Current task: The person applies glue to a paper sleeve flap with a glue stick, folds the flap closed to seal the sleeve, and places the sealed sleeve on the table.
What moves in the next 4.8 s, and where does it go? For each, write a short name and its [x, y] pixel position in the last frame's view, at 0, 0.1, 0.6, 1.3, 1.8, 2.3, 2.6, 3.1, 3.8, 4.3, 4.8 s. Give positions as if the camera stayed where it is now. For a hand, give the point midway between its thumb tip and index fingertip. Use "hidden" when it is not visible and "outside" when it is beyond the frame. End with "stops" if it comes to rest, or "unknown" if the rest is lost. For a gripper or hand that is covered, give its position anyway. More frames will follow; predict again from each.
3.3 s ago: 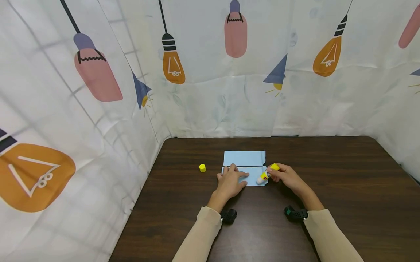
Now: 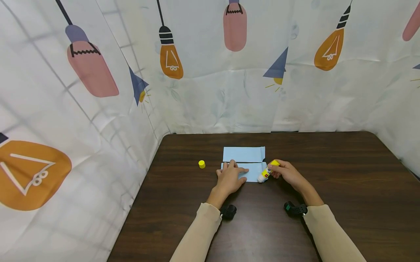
yellow glue stick: [268, 170] [268, 170] [268, 171] [269, 170] [270, 168] [271, 165] [272, 164] [273, 162] [280, 157] [284, 155] [285, 155]
right hand: [264, 169] [264, 169] [264, 169] [265, 168] [266, 166] [268, 163] [268, 162] [272, 160] [280, 155] [285, 155] [285, 154]

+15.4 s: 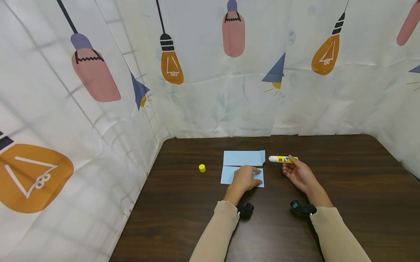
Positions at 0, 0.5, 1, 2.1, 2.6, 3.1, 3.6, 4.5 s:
yellow glue stick: [283, 159] [283, 159] [283, 159] [281, 157] [276, 153] [274, 151] [272, 150] [269, 152]
left hand: [257, 178] [256, 177] [256, 177] [256, 178] [257, 177] [254, 170] [243, 160] [239, 164]
right hand: [284, 158] [284, 158] [284, 158] [282, 156] [276, 152] [273, 149] [270, 149] [266, 149]

